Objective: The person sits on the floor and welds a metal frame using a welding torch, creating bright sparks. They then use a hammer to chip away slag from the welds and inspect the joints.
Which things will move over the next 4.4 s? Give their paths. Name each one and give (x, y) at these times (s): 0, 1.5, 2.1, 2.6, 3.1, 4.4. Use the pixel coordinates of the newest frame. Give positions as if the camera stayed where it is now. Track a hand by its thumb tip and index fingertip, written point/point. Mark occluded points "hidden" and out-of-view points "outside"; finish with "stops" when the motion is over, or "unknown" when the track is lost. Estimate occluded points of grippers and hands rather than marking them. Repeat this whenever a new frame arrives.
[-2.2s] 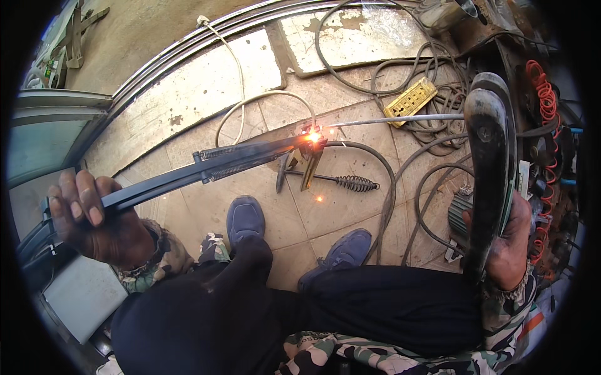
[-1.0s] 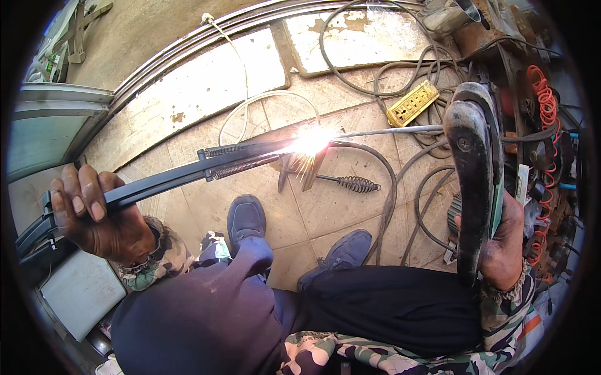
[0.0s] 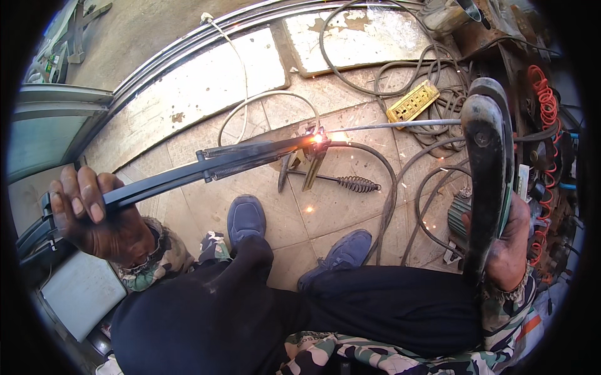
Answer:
black swing-arm desk lamp: (183, 174) (180, 176) (180, 175) (177, 172) (178, 162) (189, 174)
green and black welding electrode holder with rod: (488, 176) (481, 175) (485, 176) (506, 166) (512, 167) (426, 53)
metal welding ground clamp: (313, 163) (313, 163) (313, 163) (313, 163) (315, 126) (318, 165)
left hand: (56, 202)/(72, 217) (58, 202)/(71, 219) (56, 202)/(71, 219) (57, 197)/(70, 210) (67, 196)/(68, 193) (124, 166)/(128, 168)
right hand: (467, 221)/(476, 203) (464, 224)/(471, 203) (465, 220)/(474, 204) (477, 210)/(481, 191) (480, 211)/(486, 193) (417, 57)/(418, 63)

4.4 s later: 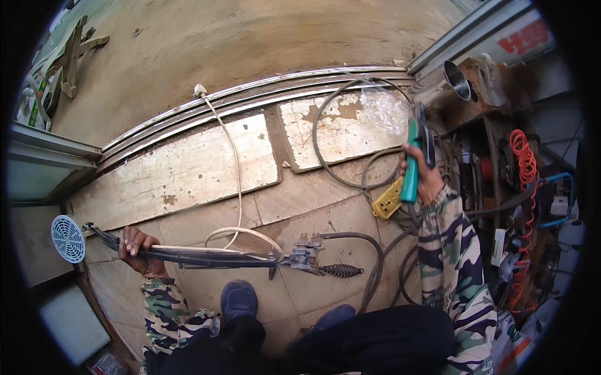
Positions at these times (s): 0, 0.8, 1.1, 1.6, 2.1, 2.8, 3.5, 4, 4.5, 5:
black swing-arm desk lamp: (186, 256) (183, 260) (182, 255) (179, 258) (182, 253) (198, 254) (199, 256) (206, 256) (210, 258) (212, 267)
green and black welding electrode holder with rod: (416, 150) (361, 116) stops
metal welding ground clamp: (308, 251) (312, 244) (306, 240) (304, 247) (309, 249) (309, 243) (312, 236) (313, 236) (312, 233) (305, 229)
left hand: (122, 243)/(125, 243) (127, 241)/(133, 235) (127, 236)/(133, 236) (123, 238)/(131, 240) (123, 235)/(136, 241) (203, 279)/(207, 247) (192, 266)/(198, 245) (199, 262)/(198, 242) (203, 254)/(200, 241) (212, 266)/(203, 250)
right hand: (406, 147)/(406, 151) (378, 155)/(382, 153) (352, 250)/(357, 233) (311, 275)/(327, 233) (302, 265)/(313, 236) (302, 261)/(310, 236) (296, 253)/(308, 232) (296, 253)/(308, 235) (288, 251)/(299, 225) (364, 250)/(367, 236)

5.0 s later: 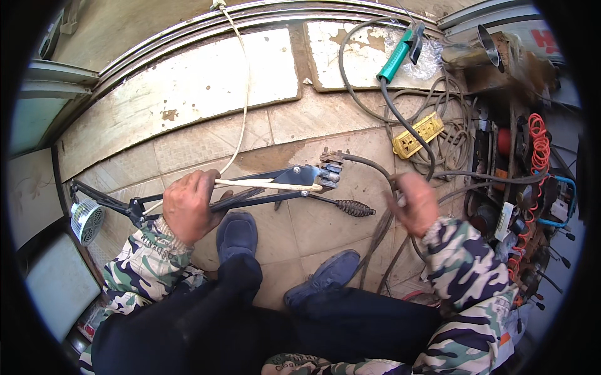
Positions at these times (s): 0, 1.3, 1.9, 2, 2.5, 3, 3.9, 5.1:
black swing-arm desk lamp: (224, 196) (213, 189) (216, 191) (213, 191) (215, 194) (217, 196) (215, 193) (211, 195)
green and black welding electrode holder with rod: (402, 52) (432, 54) (568, 222) (557, 236) (547, 253) (523, 253) (520, 262) (491, 263)
metal welding ground clamp: (331, 161) (336, 157) (317, 181) stops
left hand: (223, 196)/(215, 176) (212, 197)/(208, 170) (216, 200)/(212, 169) (215, 201)/(209, 170) (216, 200)/(210, 172) (219, 199)/(212, 173) (214, 198)/(208, 169) (210, 199)/(203, 171)
right hand: (387, 195)/(392, 181) (427, 59)/(419, 60) (560, 197)/(567, 175) (537, 220)/(549, 199) (498, 273)/(509, 260) (479, 288)/(494, 272) (474, 277)/(485, 265) (461, 284)/(477, 258)

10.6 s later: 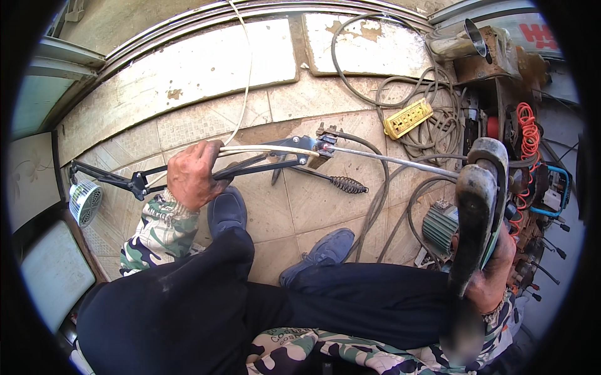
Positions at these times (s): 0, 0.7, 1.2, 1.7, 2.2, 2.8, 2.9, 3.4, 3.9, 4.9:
black swing-arm desk lamp: (225, 167) (226, 166) (226, 167) (226, 166) (226, 166) (227, 164) (221, 159) (215, 151) stops
green and black welding electrode holder with rod: (479, 215) (487, 214) (484, 215) (483, 213) (484, 213) (490, 212) (487, 206) (479, 197) (480, 189) (475, 193)
left hand: (224, 172)/(219, 145) (227, 172)/(216, 147) (224, 172)/(219, 145) (223, 171)/(218, 145) (224, 171)/(218, 145) (222, 171)/(219, 144) (219, 163)/(216, 140) (214, 159)/(209, 138) stops
right hand: (457, 249)/(471, 216) (460, 244)/(476, 226) (460, 256)/(475, 212) (460, 242)/(472, 217) (458, 251)/(474, 214) (466, 244)/(478, 218) (465, 240)/(476, 219) (462, 238)/(471, 214) (455, 222)/(466, 203) (453, 227)/(464, 203)

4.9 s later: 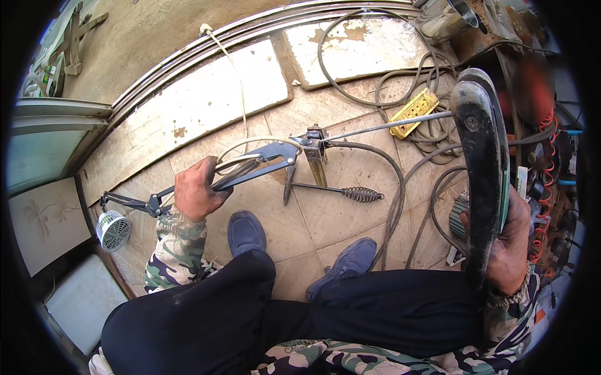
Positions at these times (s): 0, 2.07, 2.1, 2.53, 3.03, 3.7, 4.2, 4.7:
black swing-arm desk lamp: (224, 175) (224, 186) stops
green and black welding electrode holder with rod: (485, 173) (498, 188) (498, 188) (491, 188) stops
right hand: (466, 218)/(475, 188) (472, 238)/(488, 195) (473, 238)/(487, 197) (473, 233)/(482, 205) (473, 232)/(482, 204) (471, 234)/(480, 199) (470, 234)/(479, 197) (474, 241)/(491, 187)

